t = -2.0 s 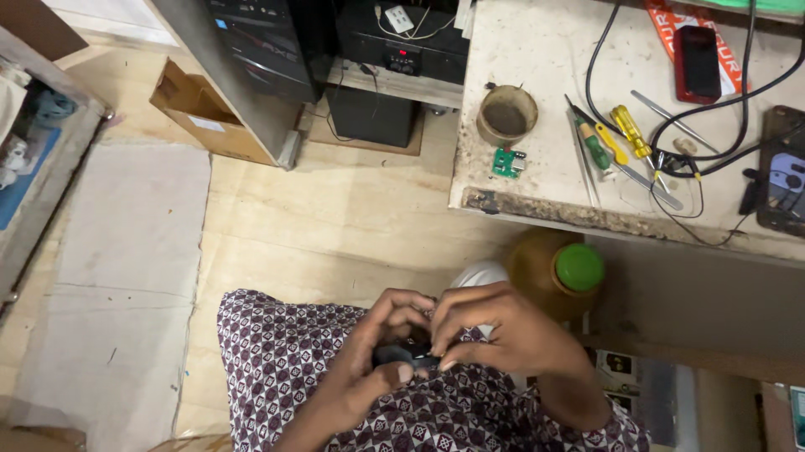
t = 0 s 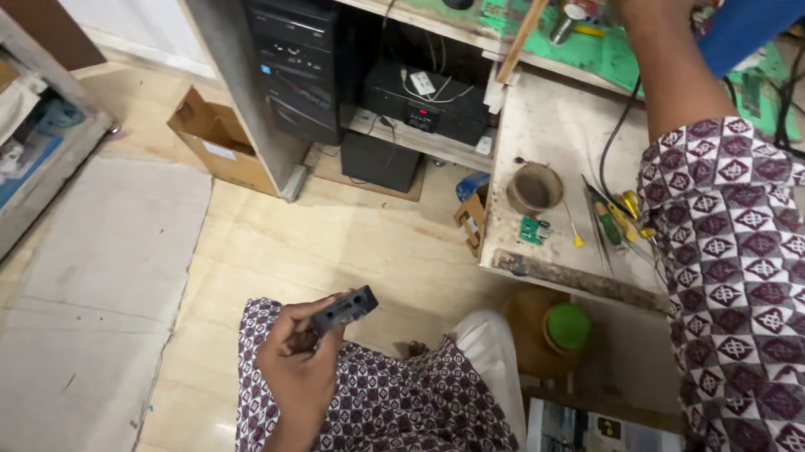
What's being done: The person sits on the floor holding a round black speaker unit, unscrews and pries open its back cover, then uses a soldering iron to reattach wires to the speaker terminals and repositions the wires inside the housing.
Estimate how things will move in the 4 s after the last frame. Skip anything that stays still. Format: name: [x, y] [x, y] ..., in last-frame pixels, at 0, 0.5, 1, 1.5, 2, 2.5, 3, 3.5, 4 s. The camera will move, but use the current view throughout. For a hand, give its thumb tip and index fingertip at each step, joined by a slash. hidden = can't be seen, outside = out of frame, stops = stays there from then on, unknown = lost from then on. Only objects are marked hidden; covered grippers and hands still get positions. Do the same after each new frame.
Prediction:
round black speaker housing: [343, 310] [379, 290] [419, 294] [430, 300] [439, 309] [447, 318] [444, 319] [441, 320] [423, 314]
blue and yellow soldering iron: hidden [760, 35] [604, 350] [559, 339] [547, 338] [546, 344] [544, 346] [547, 349] [627, 355]
left hand: [340, 315]/[332, 299] [373, 296]/[369, 270] [396, 295]/[407, 278] [402, 300]/[417, 285] [410, 310]/[426, 296] [417, 316]/[438, 305] [417, 320]/[436, 307] [412, 322]/[431, 309] [389, 315]/[408, 300]
right hand: [632, 25]/[650, 5] [698, 134]/[740, 105] [638, 414]/[656, 368] [623, 396]/[622, 360] [612, 384]/[613, 356] [616, 387]/[619, 359] [608, 382]/[611, 354] [605, 386]/[611, 359] [651, 391]/[663, 353]

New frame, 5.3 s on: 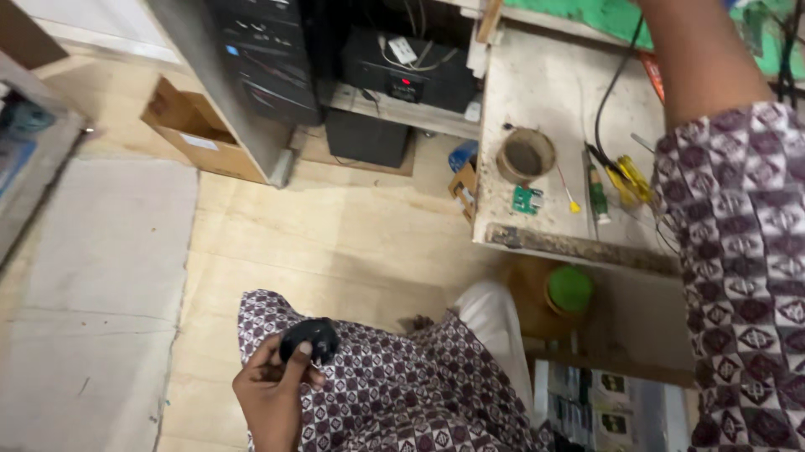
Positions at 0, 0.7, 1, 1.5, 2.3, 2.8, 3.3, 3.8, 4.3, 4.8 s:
round black speaker housing: [309, 343] [374, 330] [376, 351] [384, 397] [382, 408] [365, 401] [365, 407] [358, 387] [346, 393] [336, 401]
yellow connector with red and white wires: [572, 201] [615, 208] [507, 308] [443, 387] [444, 406] [428, 429] [404, 422] [431, 299] [418, 303] [411, 302]
left hand: [304, 345]/[301, 339] [344, 333]/[361, 313] [354, 350]/[364, 341] [366, 381]/[371, 375] [383, 407]/[374, 383] [359, 390]/[348, 385] [359, 388]/[352, 385] [341, 382]/[338, 374] [336, 385]/[329, 378] [325, 391]/[316, 388]
right hand: [560, 63]/[573, 60] [600, 205]/[604, 199] [542, 296]/[556, 292] [464, 371]/[485, 366] [459, 392]/[488, 385] [449, 427]/[464, 412] [427, 409]/[441, 397] [436, 276]/[433, 276] [421, 305]/[403, 285] [426, 301]/[411, 292]

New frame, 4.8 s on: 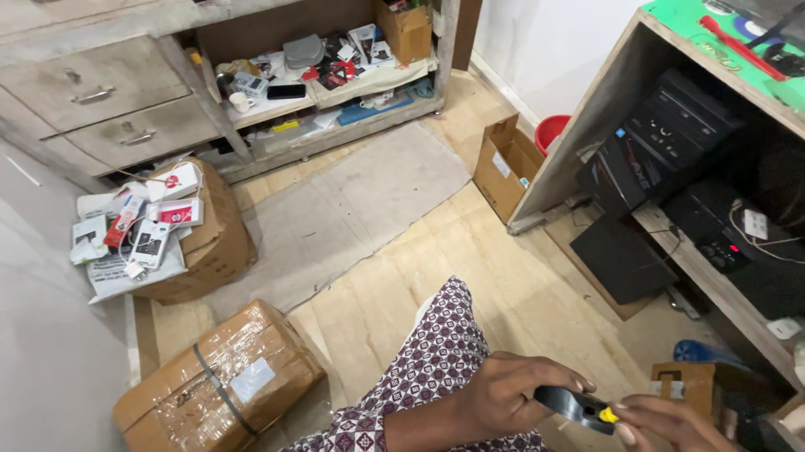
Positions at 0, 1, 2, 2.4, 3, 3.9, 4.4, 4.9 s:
round black speaker housing: [575, 408] [490, 349] [512, 386] [519, 389] [517, 397] [520, 377] [540, 370] [557, 373]
yellow connector with red and white wires: [608, 416] [526, 364] [540, 391] [550, 401] [552, 409] [552, 380] [550, 377] [569, 381]
left hand: [568, 393]/[572, 385] [482, 338]/[493, 331] [492, 366]/[514, 364] [499, 362]/[518, 366] [507, 368]/[521, 368] [513, 367]/[517, 360] [532, 349]/[538, 348] [554, 358]/[570, 350]
right hand: [614, 431]/[604, 409] [539, 371]/[533, 357] [552, 392]/[549, 379] [570, 410]/[564, 399] [567, 421]/[559, 399] [566, 388]/[561, 371] [568, 383]/[582, 352] [589, 374]/[589, 351]

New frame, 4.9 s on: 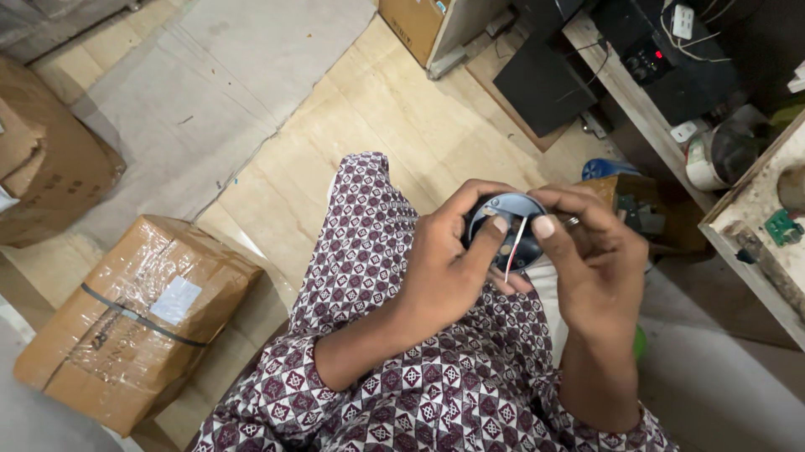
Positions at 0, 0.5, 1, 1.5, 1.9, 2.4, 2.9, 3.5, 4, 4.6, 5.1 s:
round black speaker housing: [507, 230] [514, 233] [493, 220] [427, 214] [455, 236] [478, 241] [492, 256] [503, 259] [514, 259] [514, 275] [517, 323]
yellow connector with red and white wires: [519, 235] [533, 237] [516, 221] [453, 208] [478, 242] [500, 246] [522, 239] [532, 236] [539, 239] [545, 258] [558, 312]
left hand: [505, 215]/[521, 201] [511, 220]/[531, 198] [498, 202]/[511, 185] [428, 201]/[423, 196] [459, 219]/[462, 215] [489, 216]/[483, 214] [494, 239]/[507, 212] [502, 236]/[518, 208] [511, 235]/[528, 215] [506, 256]/[529, 239] [522, 321]/[509, 293]
right hand: [540, 222]/[541, 197] [552, 221]/[555, 197] [533, 190]/[534, 186] [457, 174]/[463, 169] [486, 203]/[502, 201] [512, 205]/[525, 219] [546, 228]/[538, 225] [569, 242]/[559, 221] [542, 251]/[557, 234] [544, 272]/[568, 264] [545, 306]/[580, 300]

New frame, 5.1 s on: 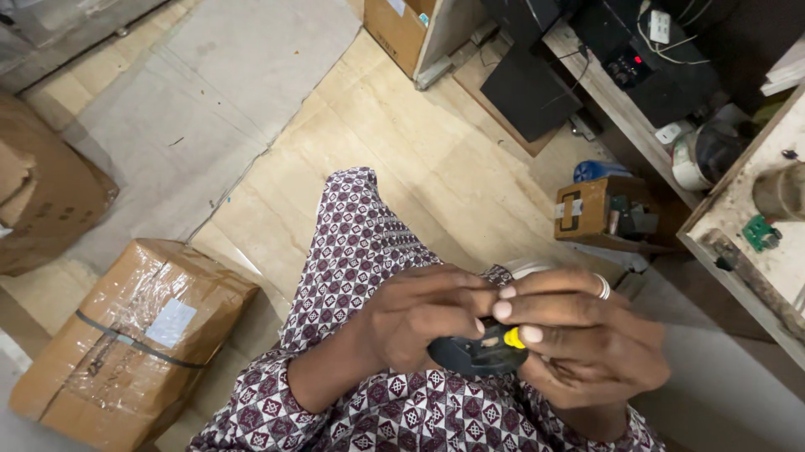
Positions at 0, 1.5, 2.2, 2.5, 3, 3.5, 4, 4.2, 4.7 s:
round black speaker housing: [478, 348] [488, 356] [473, 331] [462, 322] [463, 317] [457, 310] [461, 299] [464, 275] [427, 281]
yellow connector with red and white wires: [513, 338] [514, 346] [495, 330] [485, 322] [489, 309] [482, 301] [483, 290] [482, 282] hidden
left hand: [487, 343]/[471, 317] [485, 344]/[480, 330] [462, 331]/[467, 327] [454, 313]/[463, 316] [455, 327]/[456, 312] [454, 331]/[449, 306] [459, 306]/[455, 296] [429, 322]/[451, 256] [427, 314]/[448, 242]
right hand: [502, 332]/[534, 325] [526, 357]/[522, 344] [507, 338]/[486, 277] [492, 331]/[462, 283] [499, 312]/[465, 277] [487, 294]/[459, 259] [487, 284]/[461, 251] [481, 281]/[486, 227] [447, 292]/[446, 224]

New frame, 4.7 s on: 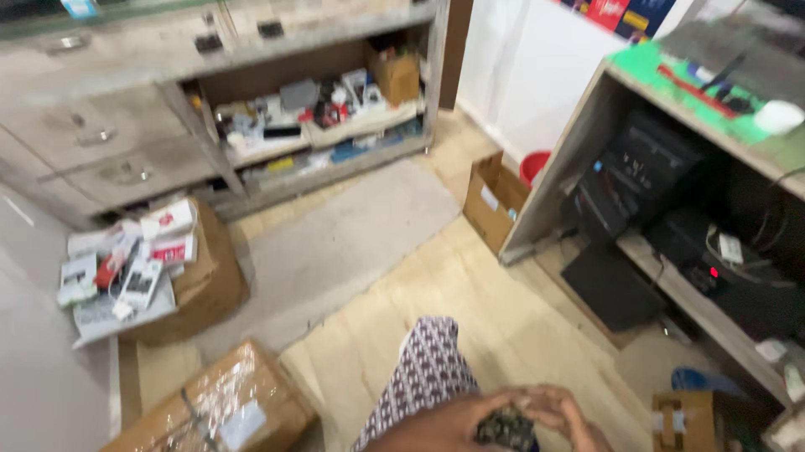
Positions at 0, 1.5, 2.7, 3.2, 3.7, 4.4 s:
round black speaker housing: [507, 433] [445, 362] [496, 394] [479, 392] [473, 393] [482, 400]
left hand: outside/[531, 393] [439, 356]/[459, 341] [493, 395]/[506, 373] [478, 383]/[493, 371] [473, 381]/[486, 376] [478, 389]/[491, 374]
right hand: outside/[528, 385] [438, 391]/[457, 336] [506, 379]/[506, 364] [472, 406]/[483, 359] [483, 387]/[479, 357] [475, 408]/[484, 360]

